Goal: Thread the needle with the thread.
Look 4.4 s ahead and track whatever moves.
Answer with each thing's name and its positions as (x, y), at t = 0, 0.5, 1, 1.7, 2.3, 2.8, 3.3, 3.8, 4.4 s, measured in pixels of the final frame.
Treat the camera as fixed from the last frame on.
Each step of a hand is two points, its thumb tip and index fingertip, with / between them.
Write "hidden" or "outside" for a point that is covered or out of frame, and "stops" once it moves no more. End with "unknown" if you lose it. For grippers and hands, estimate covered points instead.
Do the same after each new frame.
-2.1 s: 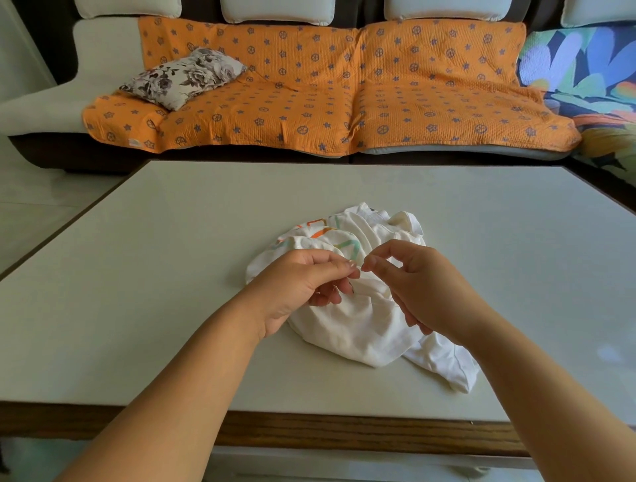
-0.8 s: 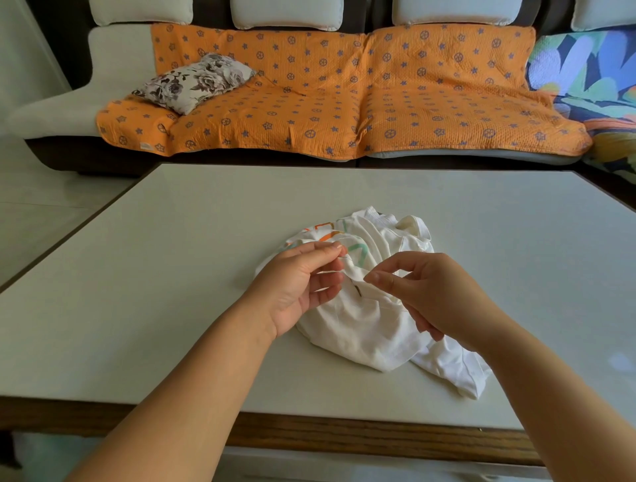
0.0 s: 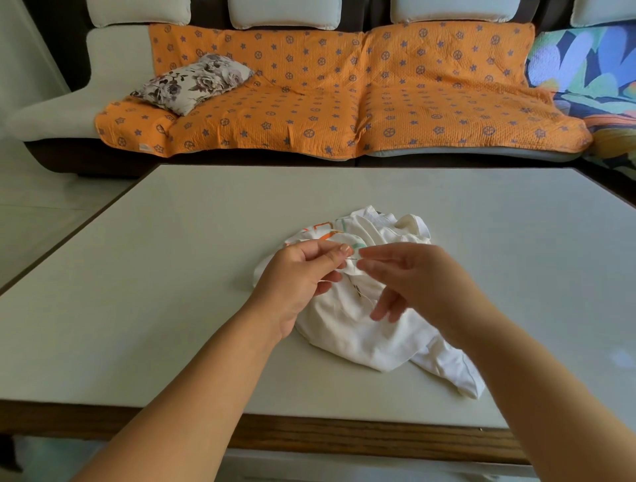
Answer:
white sewing thread: (350, 268) (352, 265) (359, 264) (358, 267) (366, 268) (350, 281) (352, 272) stops
left hand: (348, 250)/(351, 252) (352, 251)/(359, 254) (355, 261)/(363, 252) (362, 270)/(374, 269) (369, 281)/(373, 281) (359, 267)/(363, 265) (349, 259)/(348, 256) (348, 257)/(350, 253) (360, 271)/(358, 254)
right hand: (367, 262)/(357, 256) (354, 262)/(350, 273) (361, 256)/(360, 274) (370, 253)/(359, 266) (374, 253)/(363, 262) (377, 248)/(355, 260) (356, 277)/(357, 292) (365, 277)/(358, 292) (356, 265)/(348, 276)

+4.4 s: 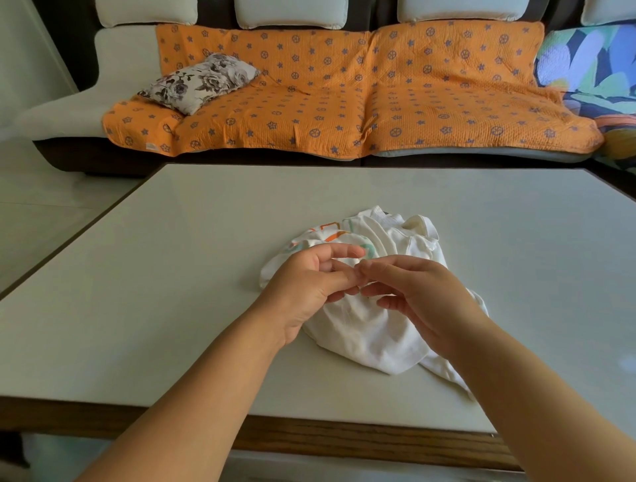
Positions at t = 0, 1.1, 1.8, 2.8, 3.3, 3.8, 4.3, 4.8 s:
sewing needle: hidden (357, 265) (317, 245) (270, 229) (253, 227) (249, 226) (292, 231) (343, 235)
white sewing thread: (359, 270) (379, 252) (352, 237) (328, 246) (315, 240) (313, 242) (379, 251) (358, 283)
left hand: (368, 272)/(367, 255) (353, 261)/(349, 241) (324, 227)/(321, 221) (276, 212)/(270, 208) (263, 205)/(259, 203) (256, 204)/(253, 203) (343, 262)/(332, 218) (366, 288)/(356, 226)
right hand: (364, 266)/(356, 277) (408, 233)/(403, 239) (401, 247)/(395, 253) (411, 280)/(412, 291) (433, 303)/(436, 316) (435, 309)/(439, 323) (434, 238)/(429, 246) (353, 273)/(351, 281)

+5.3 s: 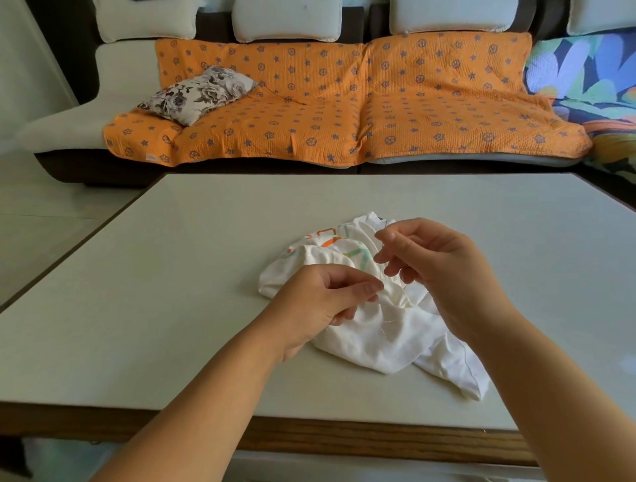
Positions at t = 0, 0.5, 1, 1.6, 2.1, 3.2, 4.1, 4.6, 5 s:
sewing needle: (386, 244) (399, 234) (415, 229) (436, 224) hidden hidden hidden hidden hidden
white sewing thread: (383, 270) (389, 274) (395, 291) (388, 282) (388, 270) (344, 255) (340, 284) (363, 270) (365, 277)
left hand: (377, 286)/(380, 289) (378, 283)/(382, 290) (375, 294)/(394, 295) (362, 287)/(371, 305) (352, 283)/(359, 301) (318, 260)/(321, 278) (345, 279)/(348, 305) (324, 277)/(334, 298) (313, 280)/(322, 301)
right hand: (385, 232)/(381, 242) (405, 220)/(402, 229) (426, 211)/(422, 220) (446, 209)/(438, 218) (463, 209)/(461, 214) (502, 217)/(495, 217) (341, 278)/(344, 310) (400, 253)/(417, 287) (417, 270)/(440, 300)

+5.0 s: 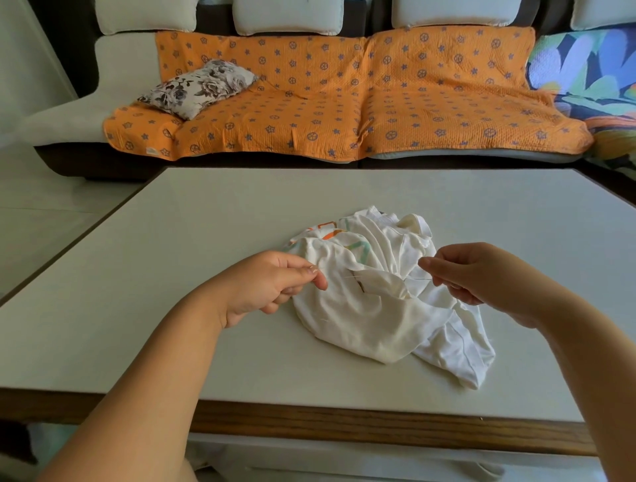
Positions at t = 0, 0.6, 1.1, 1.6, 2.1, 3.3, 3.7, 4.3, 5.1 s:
white sewing thread: (366, 268) (367, 281) (333, 286) (346, 284) (350, 287) (340, 300) (344, 299) (375, 307) (371, 329)
left hand: (314, 272)/(323, 291) (311, 275)/(318, 295) (338, 283)/(339, 308) (326, 284)/(335, 305) (330, 289)/(335, 312) (336, 295)/(348, 313) (333, 290)/(346, 301) (370, 311)/(395, 323) (371, 313)/(387, 322)
right hand: (417, 261)/(439, 292) (432, 287)/(455, 305) (331, 283)/(327, 305) (359, 279)/(385, 308) (377, 266)/(375, 268) (334, 306)/(333, 329) (348, 302)/(345, 328) (383, 291)/(367, 322) (363, 339)/(352, 368)

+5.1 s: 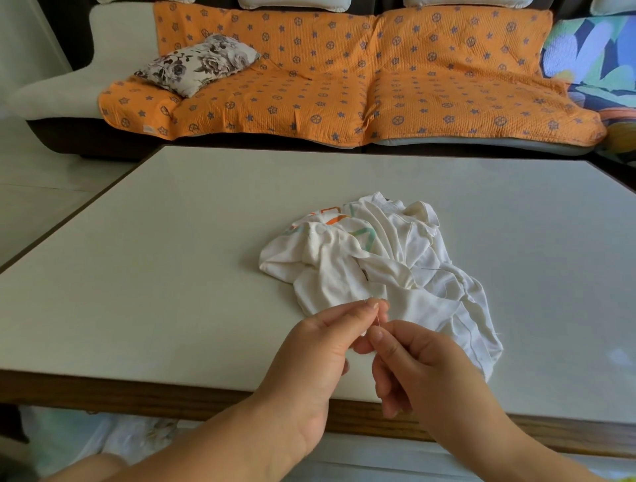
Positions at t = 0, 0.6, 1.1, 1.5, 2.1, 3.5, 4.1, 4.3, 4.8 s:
white sewing thread: (379, 320) (373, 331) (365, 333) (386, 338) (394, 313) (399, 305) (381, 328) (384, 312) (388, 307)
left hand: (381, 303)/(397, 312) (377, 300)/(396, 302) (374, 299)/(390, 298) (380, 301)/(396, 302) (399, 317)/(412, 324) (390, 307)/(406, 310) (383, 298)/(398, 298) (380, 294)/(396, 292) (381, 299)/(400, 297)
right hand: (369, 330)/(357, 360) (363, 345)/(354, 372) (353, 347)/(340, 370) (393, 311)/(378, 309) (402, 307)/(390, 314) (417, 288)/(401, 304) (423, 319)/(387, 304) (397, 326)/(374, 309) (403, 307)/(374, 299)

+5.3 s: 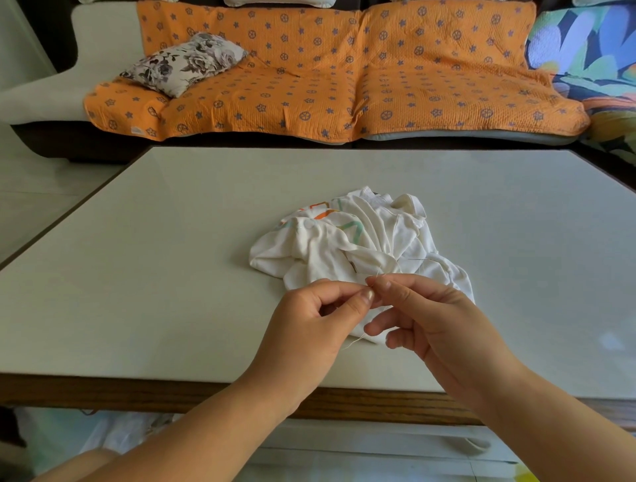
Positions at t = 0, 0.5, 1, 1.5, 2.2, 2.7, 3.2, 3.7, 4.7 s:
white sewing thread: (373, 294) (372, 293) (369, 290) (374, 291) (374, 287) (371, 283) (376, 280) (378, 279) (374, 286)
right hand: (382, 290)/(358, 292) (384, 286)/(361, 286) (381, 288)/(355, 284) (382, 287)/(360, 286) (386, 284)/(361, 279) (396, 274)/(370, 273) (396, 288)/(363, 277) (390, 297)/(369, 286) (390, 290)/(383, 297)

